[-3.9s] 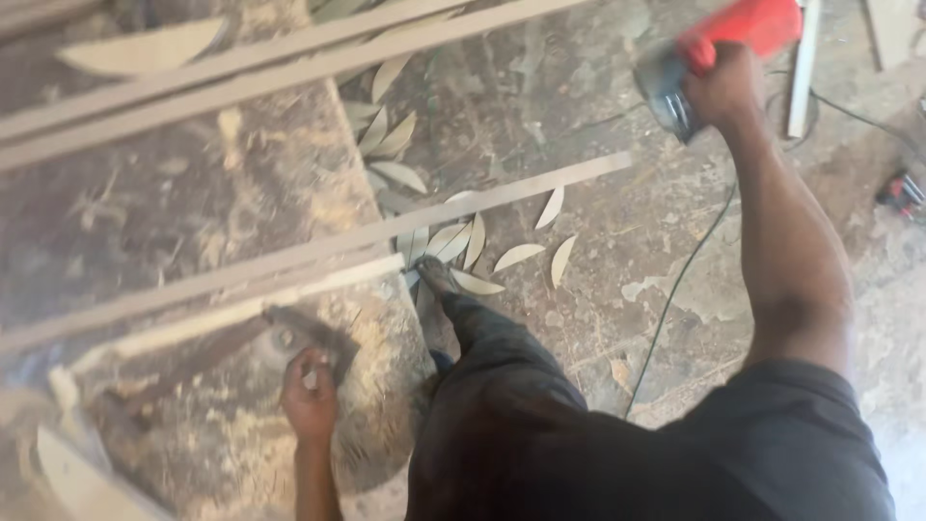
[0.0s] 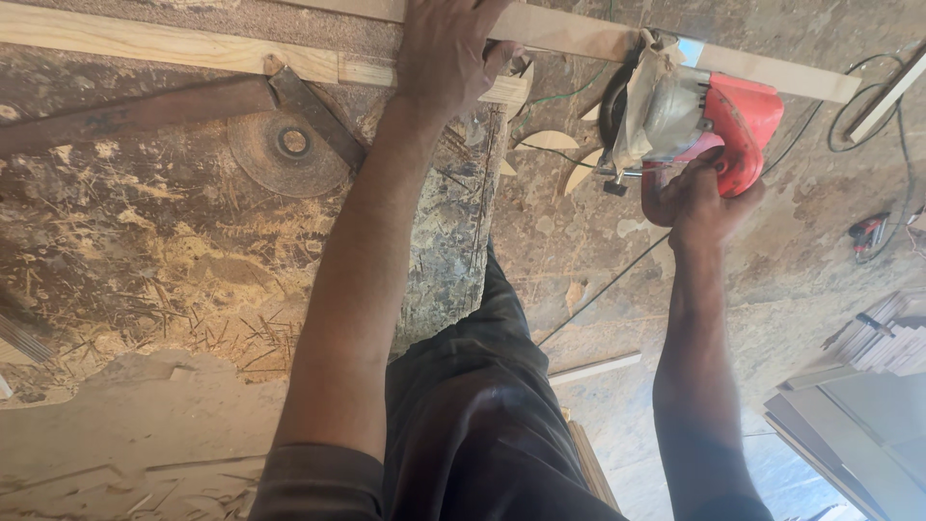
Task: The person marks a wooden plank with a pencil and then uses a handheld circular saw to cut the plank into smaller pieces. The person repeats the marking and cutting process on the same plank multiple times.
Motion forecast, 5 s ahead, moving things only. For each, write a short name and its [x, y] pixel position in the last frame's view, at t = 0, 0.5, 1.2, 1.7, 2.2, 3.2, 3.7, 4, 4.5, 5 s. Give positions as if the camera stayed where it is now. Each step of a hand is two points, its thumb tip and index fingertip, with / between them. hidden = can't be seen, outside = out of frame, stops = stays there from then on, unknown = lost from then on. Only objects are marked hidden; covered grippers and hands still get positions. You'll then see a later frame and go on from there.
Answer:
red circular saw: [692, 119] [699, 102] [780, 41] outside outside outside stops
long wooden strip: [557, 32] [492, 16] outside outside stops
short wooden strip: hidden hidden hidden outside outside outside outside [555, 3] [633, 119] outside
left hand: [518, 50]/outside [524, 53]/outside [511, 39]/outside [438, 252]/[432, 231] [467, 285]/[443, 275] [451, 135]/[403, 91] unknown
right hand: [702, 160]/[706, 152] [707, 146]/[708, 137] [798, 60]/[799, 52] outside outside [625, 158]/[635, 156] [588, 22]/[602, 1] [579, 42]/[585, 27] [621, 126]/[617, 124] [659, 115]/[678, 89]

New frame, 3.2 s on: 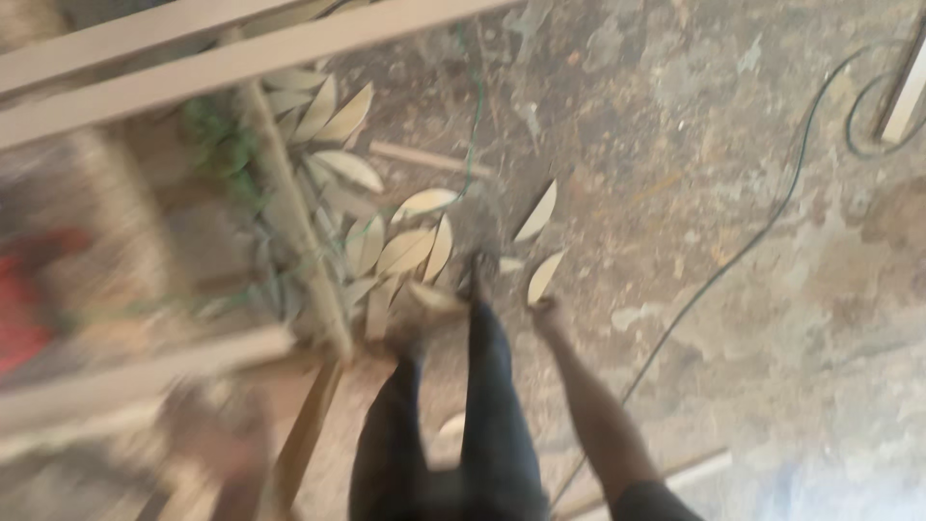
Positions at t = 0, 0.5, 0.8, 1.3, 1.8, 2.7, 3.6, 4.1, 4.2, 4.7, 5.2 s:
long wooden strip: [145, 373] [145, 373] [145, 373] [145, 373] [145, 373] [145, 373] outside outside outside outside outside
short wooden strip: [431, 161] [431, 161] [433, 173] [506, 266] [376, 230] [130, 315] [202, 412] [186, 455] [179, 482] outside outside
right hand: [521, 296]/[538, 288] [474, 173]/[481, 151] [467, 194]/[470, 179] [498, 274]/[501, 269] [447, 307]/[455, 281] [238, 309]/[198, 268] [316, 433]/[302, 388] [305, 482]/[292, 438] [298, 505]/[282, 459] outside outside

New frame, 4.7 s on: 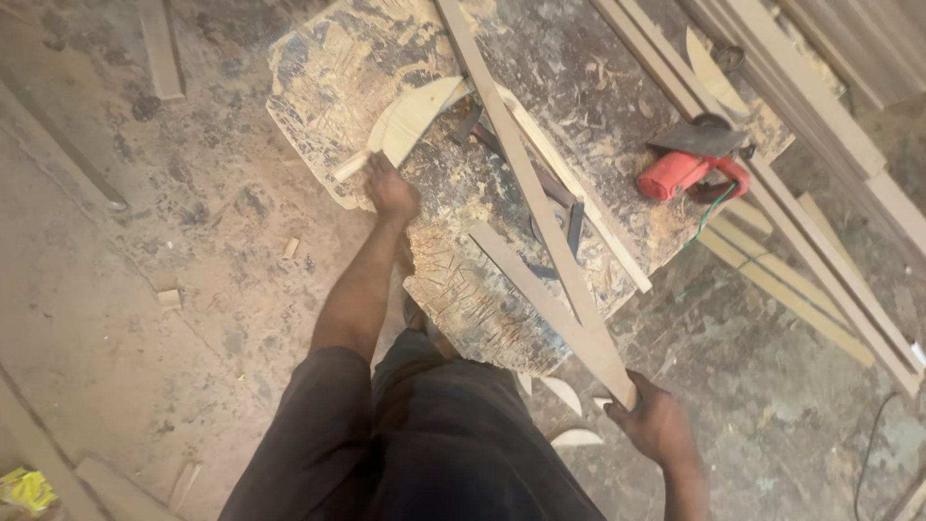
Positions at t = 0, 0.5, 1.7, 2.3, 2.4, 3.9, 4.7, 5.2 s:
long wooden strip: [524, 174] [490, 174] [406, 233] [406, 273] [408, 276] [405, 257] [398, 238] [381, 223]
short wooden strip: [550, 311] [505, 313] [514, 361] [506, 397] [505, 393] [508, 374] [519, 377] [520, 377]
large half-moon wooden piece: [412, 116] [408, 155] stops
left hand: [400, 184]/[372, 147] [416, 183]/[383, 166] [435, 261]/[418, 259] [448, 351]/[474, 334] [445, 345]/[469, 330] [466, 333]/[486, 323] [495, 354]/[512, 345] [495, 357]/[511, 342]
right hand: [609, 405]/[623, 370] [570, 408]/[578, 372] [564, 421]/[575, 395] [537, 450]/[582, 444] [539, 448]/[580, 450] [578, 445]/[583, 443] [587, 443]/[594, 440] outside

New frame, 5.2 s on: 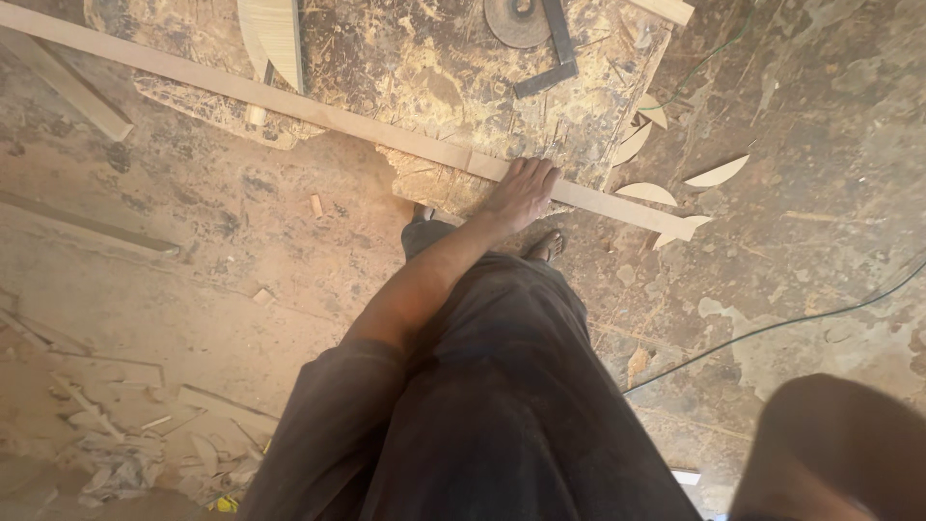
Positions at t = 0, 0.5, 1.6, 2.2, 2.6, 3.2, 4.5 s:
long wooden strip: [344, 123] [400, 134] [403, 128] [402, 133] [309, 106] [295, 102] [461, 168]
short wooden strip: [582, 198] [583, 193] [580, 185] [584, 192] [537, 172] [505, 166] hidden
green pencil: hidden [835, 124] [491, 90] [575, 121] [706, 245] [575, 198] [587, 207]
left hand: [544, 193]/[554, 167] [552, 189]/[559, 166] [566, 179]/[573, 145] [554, 189]/[563, 165] [436, 136]/[445, 110] [396, 133]/[403, 103] [416, 170]/[433, 146]
right hand: [863, 429]/[914, 464] [702, 83]/[726, 61] [483, 117]/[490, 128] [549, 120]/[547, 113] [683, 219]/[687, 209] [560, 197]/[573, 171] [572, 212]/[586, 183]

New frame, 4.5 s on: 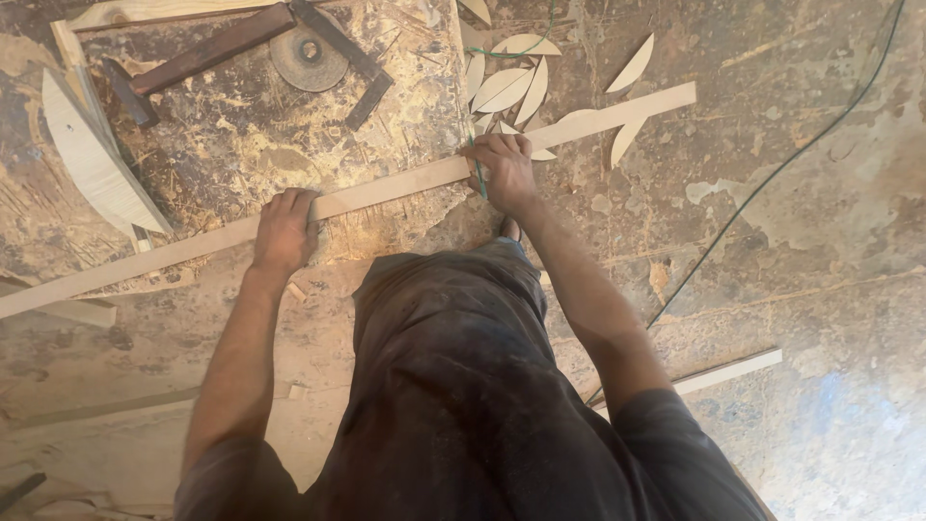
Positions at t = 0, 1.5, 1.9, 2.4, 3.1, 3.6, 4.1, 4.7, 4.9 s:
long wooden strip: [347, 200] [364, 197] [356, 199] [344, 204] [342, 204] [344, 203] [325, 202] [307, 175] [280, 176]
green pencil: [479, 171] [471, 177] [470, 173] [470, 173] [489, 175] [486, 175] [500, 165] [305, 133] [188, 161]
left hand: [314, 222]/[315, 194] [305, 230]/[307, 201] [305, 225]/[305, 198] [403, 201]/[397, 165] [399, 202]/[399, 170] [400, 201]/[399, 171] [404, 196]/[404, 160] [421, 124]/[426, 114] [396, 107]/[404, 90]
right hand: [470, 183]/[464, 150] [461, 185]/[457, 156] [459, 179]/[456, 154] [460, 178]/[456, 155] [472, 168]/[474, 165] [469, 174]/[472, 169] [477, 167]/[481, 160] [300, 153]/[299, 148] [198, 189]/[208, 179]

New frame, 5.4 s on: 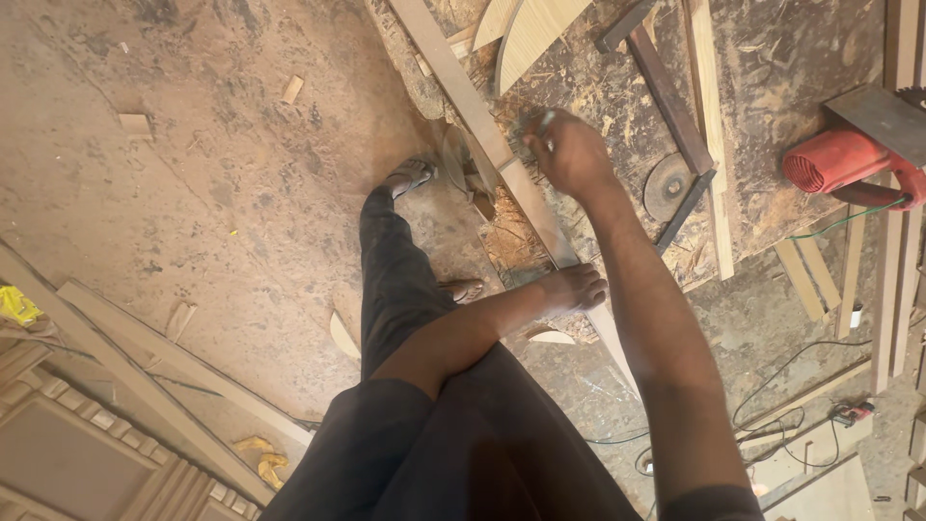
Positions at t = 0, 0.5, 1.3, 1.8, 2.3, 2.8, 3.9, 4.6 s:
long wooden strip: [503, 159] [498, 155] [500, 161] [503, 190] [534, 261] [556, 297] [581, 340] [559, 320]
short wooden strip: [547, 232] [543, 228] [534, 218] [395, 241] [479, 213] hidden hidden hidden
green pencil: [541, 124] [529, 124] [638, 278] [580, 325] [615, 404] [563, 329] [578, 344] [566, 334]
left hand: [588, 297]/[607, 288] [593, 297]/[624, 284] [575, 288]/[587, 282] [450, 262]/[467, 237] [503, 252]/[532, 247] [511, 246]/[540, 247] [524, 293]/[556, 287] [510, 282]/[539, 271]
right hand: [519, 140]/[525, 138] [517, 145]/[520, 141] [632, 256]/[632, 250] [570, 316]/[590, 303] [611, 395]/[632, 388] [545, 321]/[578, 310] [561, 339]/[587, 326] [552, 332]/[576, 322]

